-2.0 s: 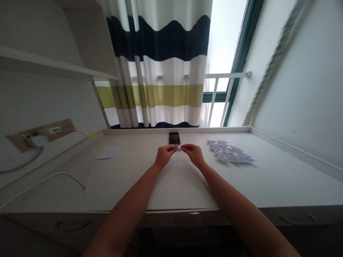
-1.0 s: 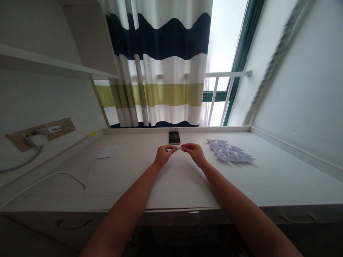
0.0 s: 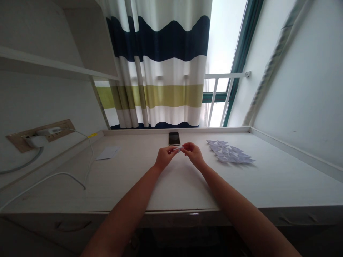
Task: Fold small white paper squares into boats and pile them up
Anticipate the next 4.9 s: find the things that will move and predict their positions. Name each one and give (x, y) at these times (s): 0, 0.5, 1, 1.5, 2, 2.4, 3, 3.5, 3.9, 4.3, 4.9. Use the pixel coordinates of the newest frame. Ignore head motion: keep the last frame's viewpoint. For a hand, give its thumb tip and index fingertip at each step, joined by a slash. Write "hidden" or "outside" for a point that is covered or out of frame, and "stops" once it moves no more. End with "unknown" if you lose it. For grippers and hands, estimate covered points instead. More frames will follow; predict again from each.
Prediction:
left hand: (179, 151)/(179, 149) (180, 150)/(181, 149) (181, 153)/(178, 147) (180, 151)/(180, 148) (179, 151)/(177, 148) (181, 152)/(179, 149) (182, 153)/(180, 153) (181, 152)/(180, 152) (178, 149)/(178, 151) (178, 147)/(179, 148) (173, 143)/(173, 144)

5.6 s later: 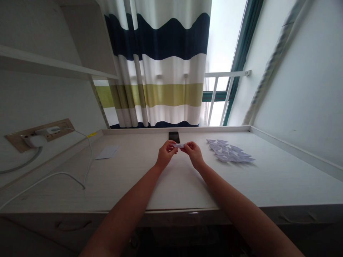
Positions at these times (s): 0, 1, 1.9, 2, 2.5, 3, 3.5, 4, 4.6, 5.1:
left hand: (179, 148)/(176, 145) (178, 149)/(176, 148) (178, 147)/(174, 144) (178, 148)/(174, 144) (179, 149)/(175, 146) (178, 150)/(175, 145) (179, 150)/(176, 146) (177, 147)/(177, 148) (178, 148)/(178, 150) (179, 150)/(179, 152)
right hand: (184, 144)/(186, 146) (181, 148)/(184, 147) (181, 148)/(183, 145) (181, 148)/(182, 146) (179, 149)/(180, 147) (180, 150)/(179, 148) (179, 150)/(180, 150) (180, 149)/(181, 148) (179, 150)/(180, 151) (178, 152)/(179, 153)

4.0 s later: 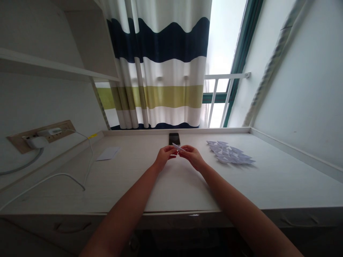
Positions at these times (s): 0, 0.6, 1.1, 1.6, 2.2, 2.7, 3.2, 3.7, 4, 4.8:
white folded paper boat: (178, 148) (177, 151) (178, 152) (178, 153) stops
left hand: (177, 149)/(177, 149) (178, 149)/(178, 151) (180, 151)/(179, 154) (180, 152)/(179, 154) (179, 151)/(178, 154) (180, 152)/(179, 155) (180, 153)/(178, 156) (181, 153)/(179, 156) (180, 153)/(179, 156) (180, 157)/(180, 157)

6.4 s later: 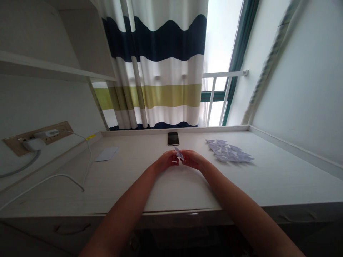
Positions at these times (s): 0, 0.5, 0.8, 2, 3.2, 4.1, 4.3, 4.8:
white folded paper boat: (179, 154) (178, 154) (178, 156) (179, 155) (179, 152) (219, 137) (232, 136) (235, 143)
left hand: (178, 153)/(180, 154) (178, 154)/(180, 154) (178, 154)/(180, 156) (178, 156)/(180, 156) (176, 148)/(180, 152) (217, 135)/(216, 137) (229, 134)/(229, 136) (232, 138)/(231, 138)
right hand: (178, 152)/(178, 153) (178, 152)/(179, 154) (178, 154)/(178, 154) (179, 153)/(180, 153) (179, 149)/(179, 149) (223, 136)/(224, 136) (236, 137)/(236, 137) (240, 141)/(238, 141)

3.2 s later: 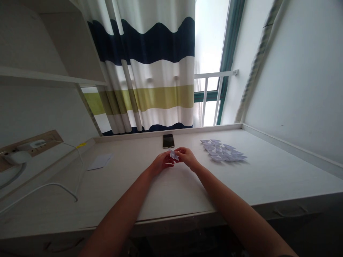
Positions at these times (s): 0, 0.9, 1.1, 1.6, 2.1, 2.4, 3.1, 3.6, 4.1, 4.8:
white folded paper boat: (174, 155) (213, 138) (226, 136) (229, 142) hidden hidden hidden hidden hidden hidden
white paper square: (100, 161) (100, 161) (100, 161) (100, 161) (100, 161) (100, 161) (104, 160) (104, 160) (95, 154) (136, 141)
left hand: (171, 151)/(174, 155) (211, 136)/(210, 137) (223, 134)/(223, 135) (226, 137)/(225, 138) (185, 135)/(187, 135) (140, 149)/(142, 148) (104, 163)/(102, 162) (98, 160)/(100, 162) (87, 157)/(90, 158) (129, 144)/(130, 147)
right hand: (173, 152)/(174, 153) (216, 137)/(217, 136) (229, 137)/(229, 136) (233, 140)/(231, 140) (187, 137)/(186, 138) (143, 152)/(142, 152) (118, 164)/(114, 164) (118, 164)/(114, 165) (118, 164)/(114, 165) (141, 141)/(142, 142)

